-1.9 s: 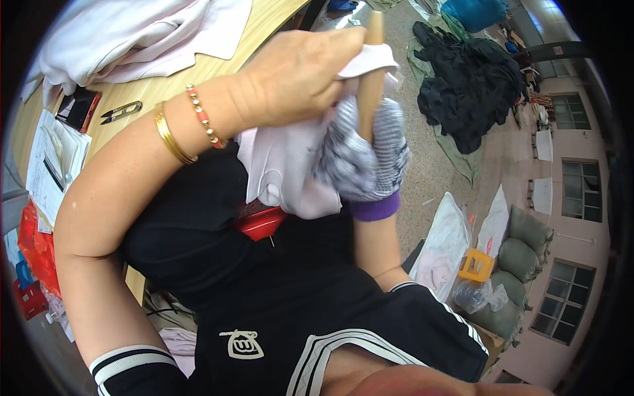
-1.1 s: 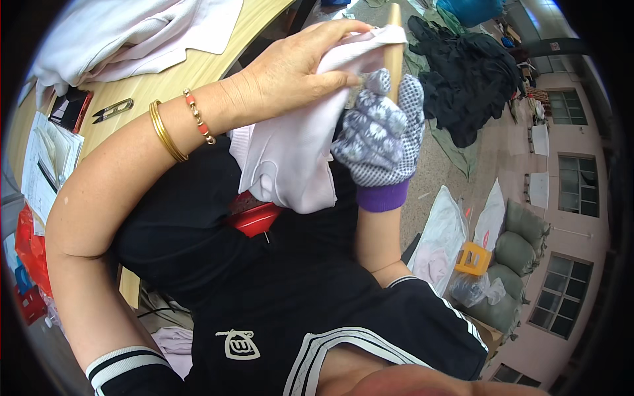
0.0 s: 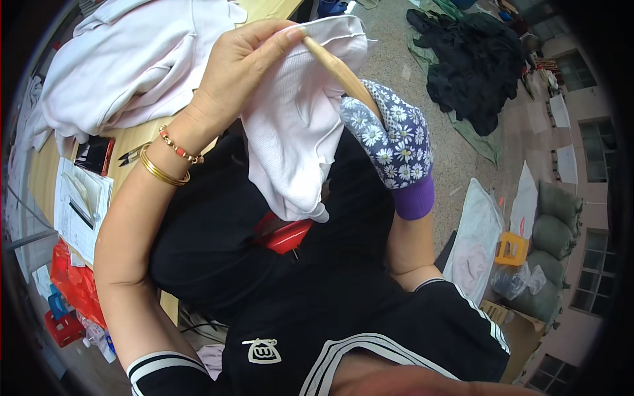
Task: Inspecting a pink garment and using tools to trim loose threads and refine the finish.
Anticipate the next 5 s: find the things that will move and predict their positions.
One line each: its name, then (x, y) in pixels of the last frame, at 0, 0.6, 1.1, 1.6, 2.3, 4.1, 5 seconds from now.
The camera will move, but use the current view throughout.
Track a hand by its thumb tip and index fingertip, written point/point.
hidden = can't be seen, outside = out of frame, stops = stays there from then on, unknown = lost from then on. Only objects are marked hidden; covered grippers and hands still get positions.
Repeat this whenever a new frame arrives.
pale pink buttoned garment: (295, 129) (284, 143) (289, 161) (297, 183) (292, 199) (294, 200) (292, 193)
pointed wooden stick: (344, 76) (319, 73) (340, 83) (369, 79) (379, 93) (382, 90) (371, 97)
left hand: (298, 35)/(305, 36) (292, 47)/(316, 30) (314, 73)/(344, 49) (345, 76)/(359, 50) (359, 85)/(358, 57) (353, 94)/(374, 60) (344, 90)/(355, 68)
right hand: (348, 114)/(356, 88) (308, 109)/(311, 83) (320, 120)/(330, 101) (332, 137)/(329, 120) (401, 110)/(360, 142) (389, 144)/(328, 147) (375, 133)/(376, 117)

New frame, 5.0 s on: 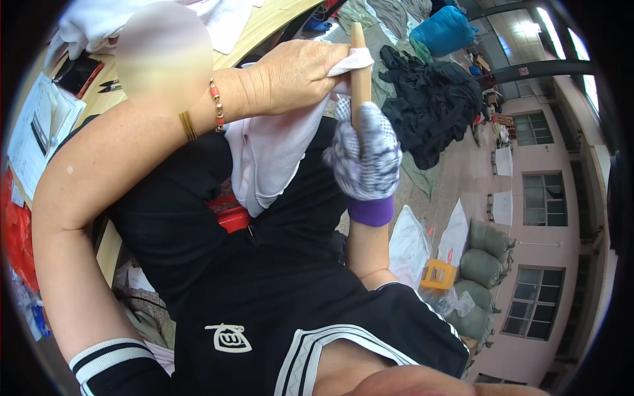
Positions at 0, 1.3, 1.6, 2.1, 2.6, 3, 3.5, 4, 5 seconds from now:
pale pink buttoned garment: (269, 150) (275, 113) (278, 113) (259, 118) (259, 135) (275, 128) (284, 121) (277, 122) (264, 136)
pointed wooden stick: (361, 84) (353, 76) (342, 70) (322, 58) (329, 81) (309, 73) (319, 58) (313, 64) (333, 70)
left hand: (341, 75)/(353, 63) (325, 16)/(317, 30) (327, 20)/(325, 29) (330, 34)/(318, 27) (334, 58)/(317, 51) (324, 46)/(315, 42) (306, 38)/(334, 2) (296, 52)/(324, 51) (320, 67)/(328, 58)
right hand: (357, 110)/(359, 100) (357, 114)/(364, 96) (341, 102)/(357, 78) (303, 92)/(316, 67) (320, 90)/(322, 73) (293, 95)/(300, 68) (303, 93)/(305, 74) (291, 108)/(304, 83) (308, 120)/(313, 89)

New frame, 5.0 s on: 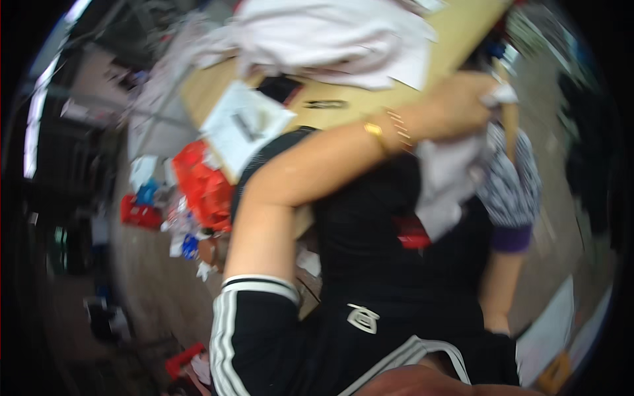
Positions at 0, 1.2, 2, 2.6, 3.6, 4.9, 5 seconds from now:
pale pink buttoned garment: (451, 173) (461, 154) (462, 168) (461, 160) (455, 170) (448, 180) (451, 179)
pointed wooden stick: (509, 114) (498, 133) (497, 130) (504, 124) (514, 118) (518, 102) (524, 104)
left hand: (496, 112)/(502, 102) (470, 76)/(470, 81) (483, 86)/(486, 84) (477, 77)/(466, 64) (478, 98)/(484, 88) (497, 103)/(502, 94) (499, 102)/(507, 93)
right hand: (491, 163)/(494, 134) (501, 169)/(508, 146) (494, 166)/(507, 139) (485, 145)/(497, 130) (507, 146)/(521, 132) (525, 142)/(508, 130) (528, 140)/(507, 129)

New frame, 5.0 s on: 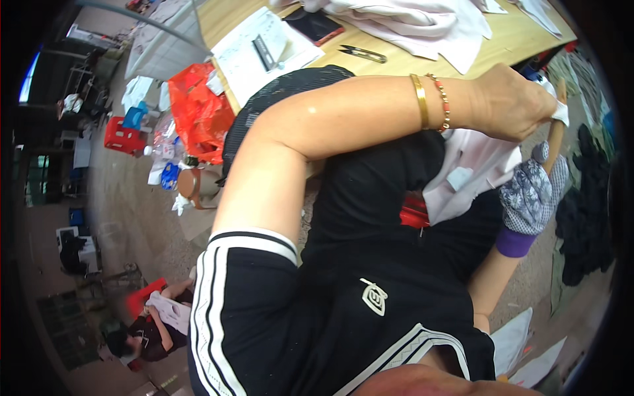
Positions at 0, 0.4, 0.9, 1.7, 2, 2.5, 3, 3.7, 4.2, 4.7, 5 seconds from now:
pale pink buttoned garment: (471, 168) (469, 165) (463, 163) (470, 135) (481, 134) (478, 148) (442, 141) (455, 132) (474, 120) (516, 119) (525, 155)
pointed wooden stick: (557, 132) (558, 132) (546, 109) (360, 55) hidden hidden hidden hidden hidden hidden hidden
left hand: (540, 119)/(549, 114) (536, 112)/(534, 109) (530, 107)/(534, 102) (454, 199)/(457, 201) (457, 181)/(456, 179) (485, 109)/(477, 110) (496, 101)/(483, 90) (494, 61)/(491, 67) (496, 40)/(483, 42) outside outside/(460, 2)
right hand: (550, 164)/(534, 145) (540, 150)/(554, 141) (548, 151)/(534, 131) (378, 64)/(378, 48) (427, 38)/(417, 24) (544, 146)/(550, 131) (538, 143)/(536, 138) (502, 155)/(499, 147) (515, 134)/(517, 125) unknown

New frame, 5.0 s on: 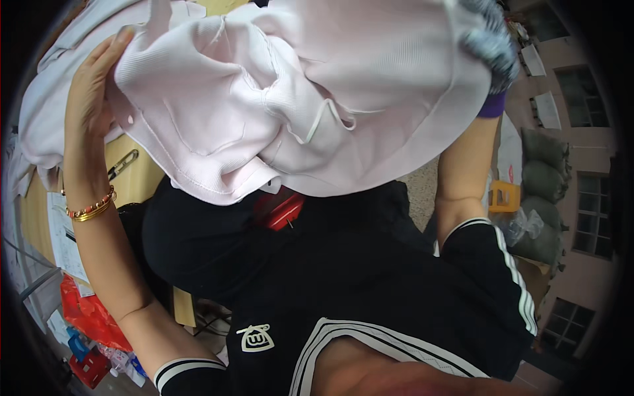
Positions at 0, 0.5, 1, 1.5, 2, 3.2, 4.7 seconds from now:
pale pink buttoned garment: (297, 104) (279, 122) (259, 122) (250, 120) (265, 94) (268, 125) (267, 125)
left hand: (129, 29)/(142, 30) (177, 51)/(185, 51) (171, 65)/(174, 74) (182, 70)/(185, 75) (165, 24)/(169, 30) (244, 19)/(251, 27) (235, 37)/(235, 30)
right hand: (473, 41)/(457, 11) (423, 177)/(413, 174) (297, 54)/(292, 52) (291, 71)/(290, 73) (314, 13)/(309, 12) (273, 46)/(266, 25) (253, 53)/(244, 8)

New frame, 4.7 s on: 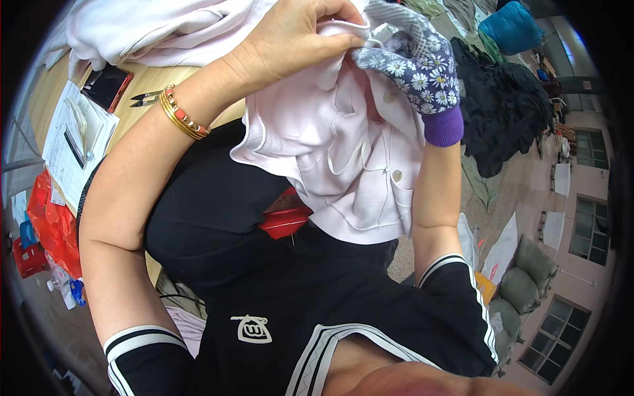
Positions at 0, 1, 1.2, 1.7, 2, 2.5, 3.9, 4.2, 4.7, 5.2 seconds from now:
pale pink buttoned garment: (332, 144) (335, 144) (342, 141) (336, 135) (337, 145) (344, 139) (341, 154) (339, 153) (338, 156) (335, 159)
left hand: (353, 39)/(355, 32) (349, 34)/(343, 33) (354, 33)/(348, 30) (338, 8)/(333, 10) (376, 41)/(370, 36) (382, 48)/(383, 41) (377, 69)/(379, 50) (374, 69)/(372, 59) (372, 66)/(369, 60) (359, 65)/(353, 53)
right hand: (357, 64)/(373, 15) (376, 68)/(381, 66) (378, 74)/(376, 69) (408, 72)/(399, 56) (377, 102)/(370, 73) (385, 82)/(400, 57) (364, 84)/(369, 44) (367, 87)/(372, 51) (366, 84)/(376, 65) (366, 78)/(359, 66)

